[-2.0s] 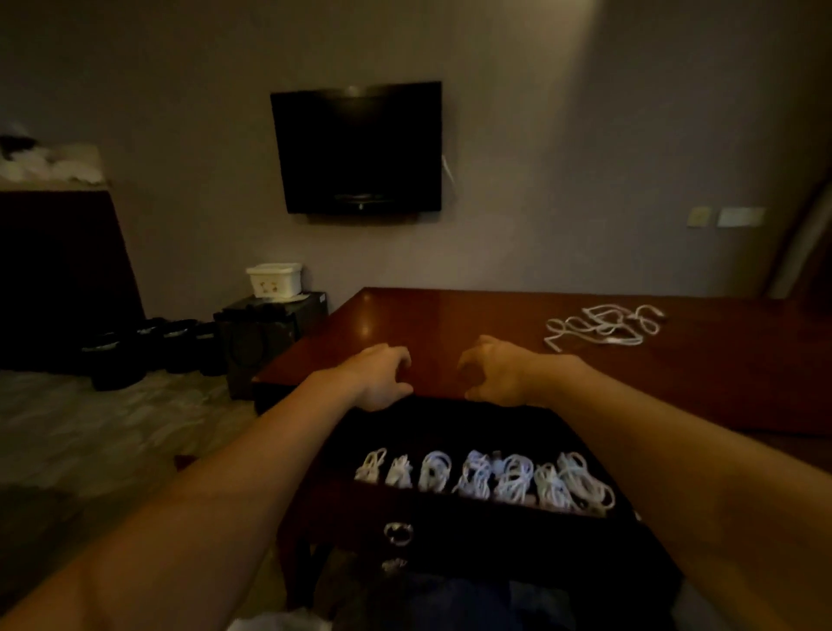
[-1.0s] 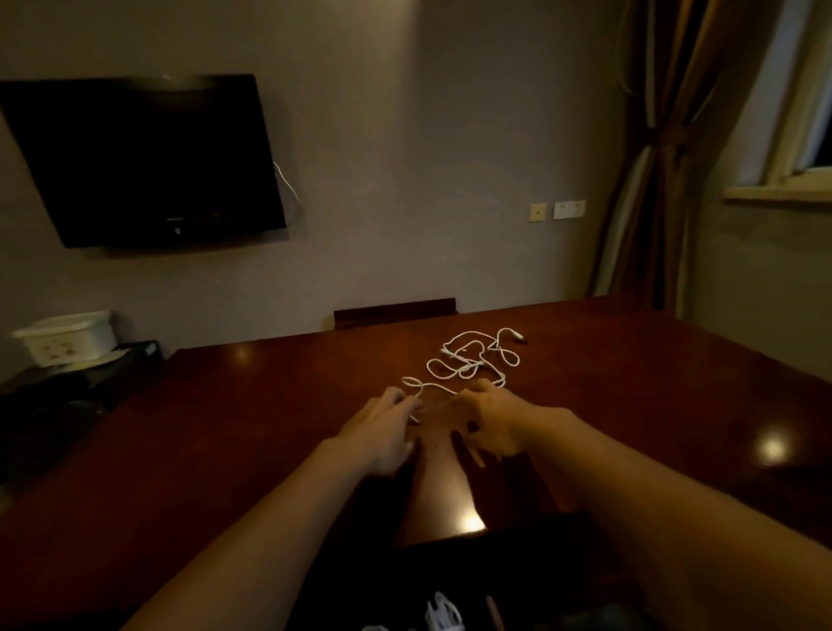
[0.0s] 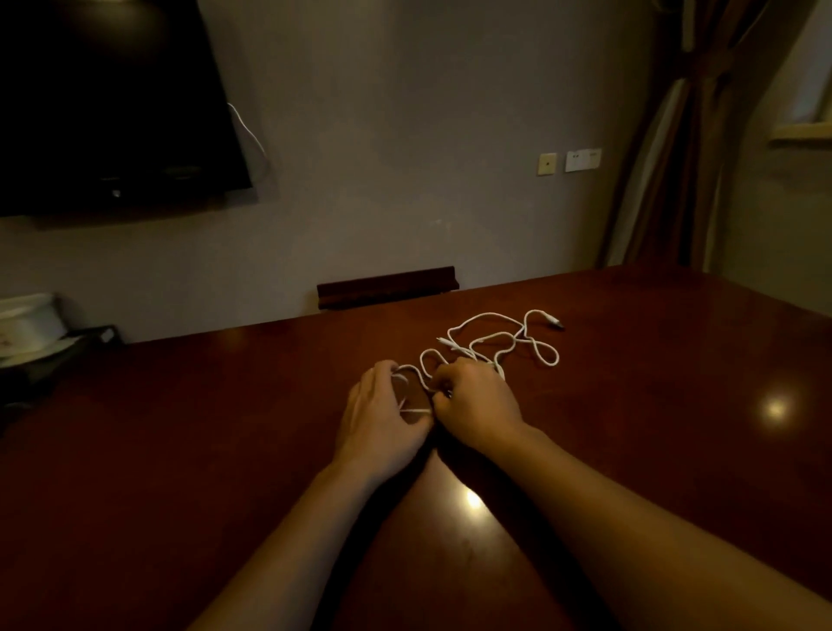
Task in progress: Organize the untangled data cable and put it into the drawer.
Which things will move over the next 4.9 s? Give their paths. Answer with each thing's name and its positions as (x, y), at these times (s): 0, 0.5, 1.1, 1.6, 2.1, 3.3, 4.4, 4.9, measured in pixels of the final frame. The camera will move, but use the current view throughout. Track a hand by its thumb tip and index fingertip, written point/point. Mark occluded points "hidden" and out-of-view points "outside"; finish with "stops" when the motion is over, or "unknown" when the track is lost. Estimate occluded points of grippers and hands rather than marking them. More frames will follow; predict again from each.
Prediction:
white USB data cable: (421, 388) (398, 394) (390, 388) (389, 391) (410, 363) (396, 370) (367, 395) (398, 375)
left hand: (431, 409)/(399, 361) (387, 401)/(380, 385) (383, 386)/(381, 353) (380, 391)/(382, 362) (402, 371)/(404, 357) (378, 337)/(419, 363) (327, 324)/(335, 369) (396, 341)/(407, 386)
right hand: (440, 389)/(431, 385) (431, 386)/(428, 385) (393, 399)/(398, 378) (374, 408)/(381, 377) (424, 363)/(419, 357) (412, 368)/(403, 367) (392, 400)/(394, 402) (402, 361)/(384, 377)

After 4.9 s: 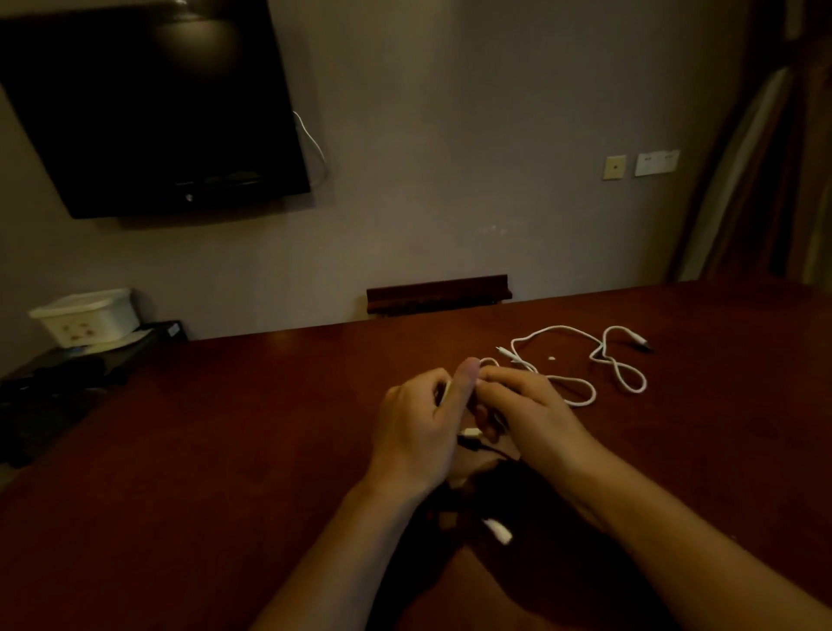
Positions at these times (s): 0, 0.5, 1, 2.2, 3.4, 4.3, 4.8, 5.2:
white USB data cable: (471, 394) (467, 397) (410, 394) (411, 425) (404, 376) (436, 381) (429, 386) (414, 381)
left hand: (471, 356)/(477, 406) (455, 388)/(459, 421) (377, 326)/(418, 374) (356, 344)/(386, 366) (379, 352)/(388, 362) (425, 358)/(442, 378) (414, 331)/(460, 363) (390, 318)/(418, 377)
right hand: (473, 378)/(453, 395) (480, 395)/(466, 403) (457, 402)/(457, 426) (453, 438)/(457, 430) (473, 423)/(465, 411) (479, 379)/(469, 384) (460, 383)/(455, 392) (449, 392)/(430, 406)

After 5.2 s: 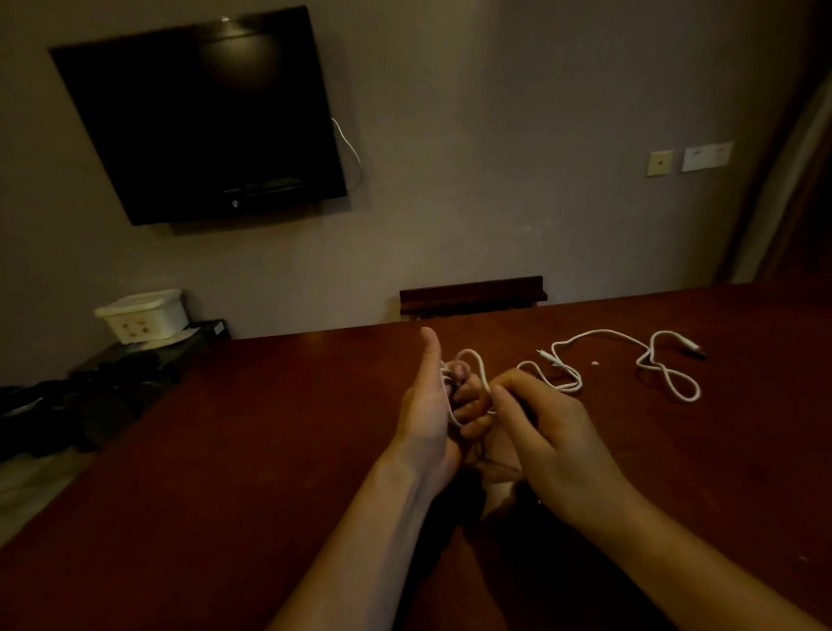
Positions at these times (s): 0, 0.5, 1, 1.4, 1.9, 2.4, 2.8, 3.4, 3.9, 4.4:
white USB data cable: (459, 384) (440, 389) (433, 389) (452, 399) (451, 382) (458, 402) (446, 388) (471, 400) (451, 409) (465, 411)
left hand: (436, 321)/(462, 379) (425, 351)/(458, 365) (422, 342)/(449, 357) (443, 359)/(477, 377) (441, 353)/(461, 381) (445, 358)/(473, 377) (427, 356)/(454, 363) (458, 366)/(483, 388) (420, 364)/(440, 379) (451, 367)/(464, 386)
right hand: (495, 395)/(475, 408) (485, 411)/(484, 439) (486, 417)/(488, 429) (514, 397)/(503, 389) (484, 429)/(470, 387) (483, 436)/(467, 402) (456, 448)/(453, 436) (510, 391)/(509, 382) (527, 390)/(529, 358) (550, 365)/(548, 340)

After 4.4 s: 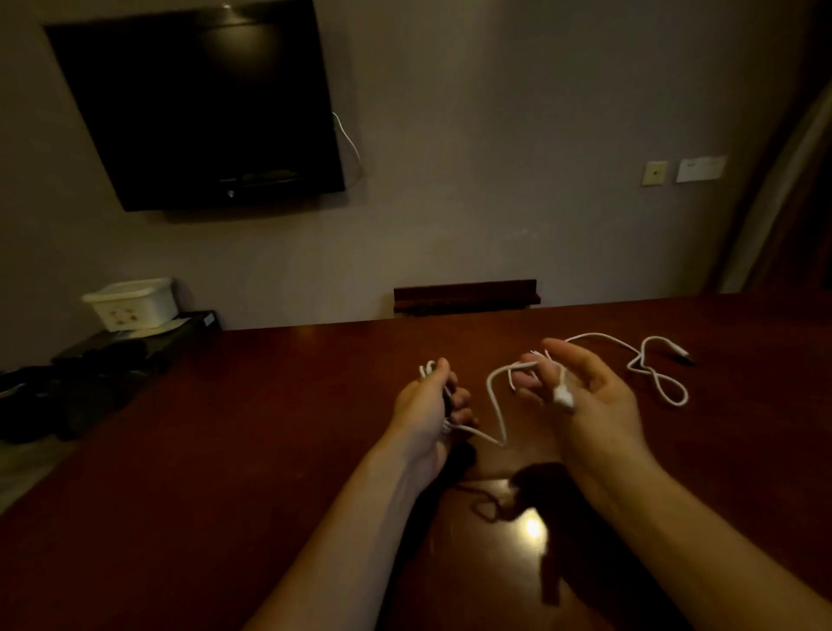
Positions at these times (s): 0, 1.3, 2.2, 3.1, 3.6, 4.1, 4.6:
white USB data cable: (458, 409) (472, 406) (469, 382) (442, 388) (460, 382) (485, 398) (510, 404)
left hand: (446, 364)/(458, 384) (472, 375)/(493, 383) (470, 353)/(475, 363) (427, 351)/(462, 366) (467, 361)/(476, 391) (455, 367)/(478, 394) (498, 345)/(487, 358)
right hand: (544, 365)/(543, 341) (534, 365)/(525, 361) (502, 380)/(476, 376) (509, 384)/(502, 383) (506, 374)/(498, 374) (497, 381)/(488, 378) (488, 398)/(471, 388)

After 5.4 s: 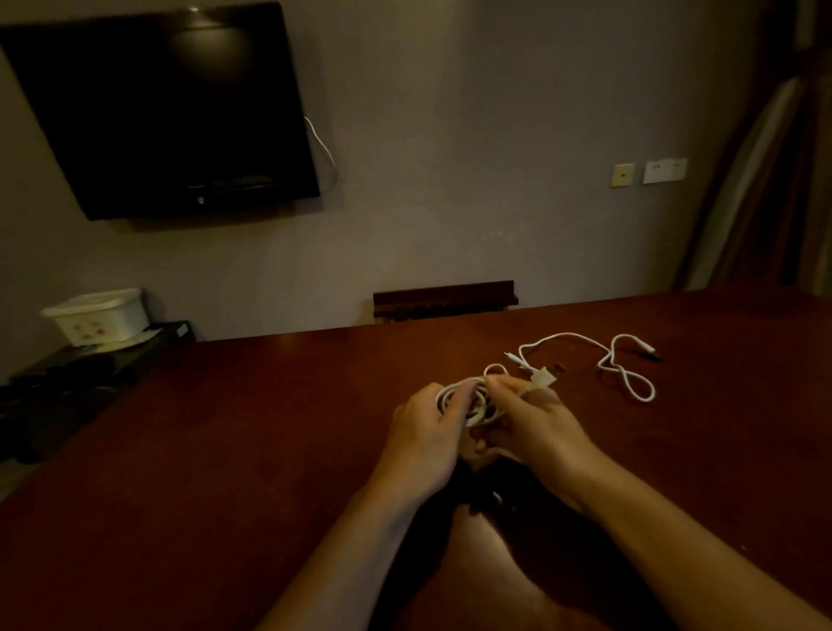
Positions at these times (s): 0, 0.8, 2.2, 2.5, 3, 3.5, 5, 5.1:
white USB data cable: (473, 402) (448, 396) (455, 384) (489, 380) (473, 399) (484, 389) (478, 385) (476, 384)
left hand: (471, 378)/(476, 402) (436, 370)/(443, 396) (424, 352)/(445, 381) (483, 383)/(487, 354) (469, 413)/(480, 378) (483, 399)/(473, 346) (481, 379)/(480, 350) (483, 382)/(476, 355)
right hand: (485, 381)/(462, 387) (483, 376)/(480, 401) (459, 396)/(437, 400) (494, 385)/(480, 400) (487, 393)/(476, 415) (489, 389)/(475, 403) (496, 376)/(497, 359) (493, 375)/(493, 361)

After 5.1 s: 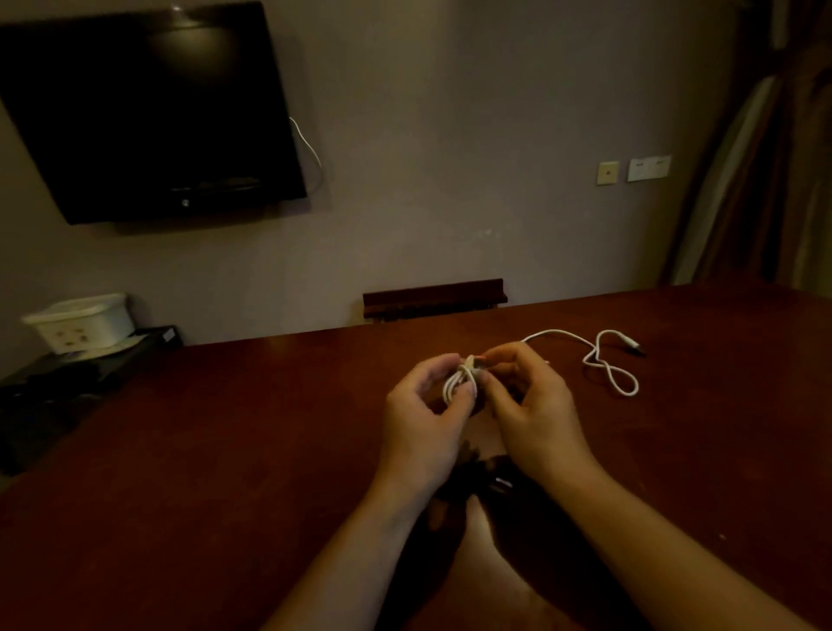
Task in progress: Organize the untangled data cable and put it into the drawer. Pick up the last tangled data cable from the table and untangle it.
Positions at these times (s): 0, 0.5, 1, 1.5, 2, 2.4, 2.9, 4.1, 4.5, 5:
white USB data cable: (462, 383) (454, 382) (451, 385) (463, 389) (464, 396) (458, 395) (463, 396) (450, 551) outside outside
left hand: (469, 381)/(461, 353) (456, 377)/(467, 362) (442, 362)/(444, 362) (466, 389)/(465, 353) (467, 395)/(469, 366) (461, 387)/(457, 359) (468, 408)/(466, 352) (418, 571)/(402, 542) outside outside
right hand: (478, 374)/(478, 360) (473, 382)/(476, 354) (467, 389)/(459, 359) (473, 387)/(477, 382) (474, 390)/(479, 384) (476, 398)/(467, 377) (472, 380)/(472, 341) (479, 560)/(470, 514) outside outside

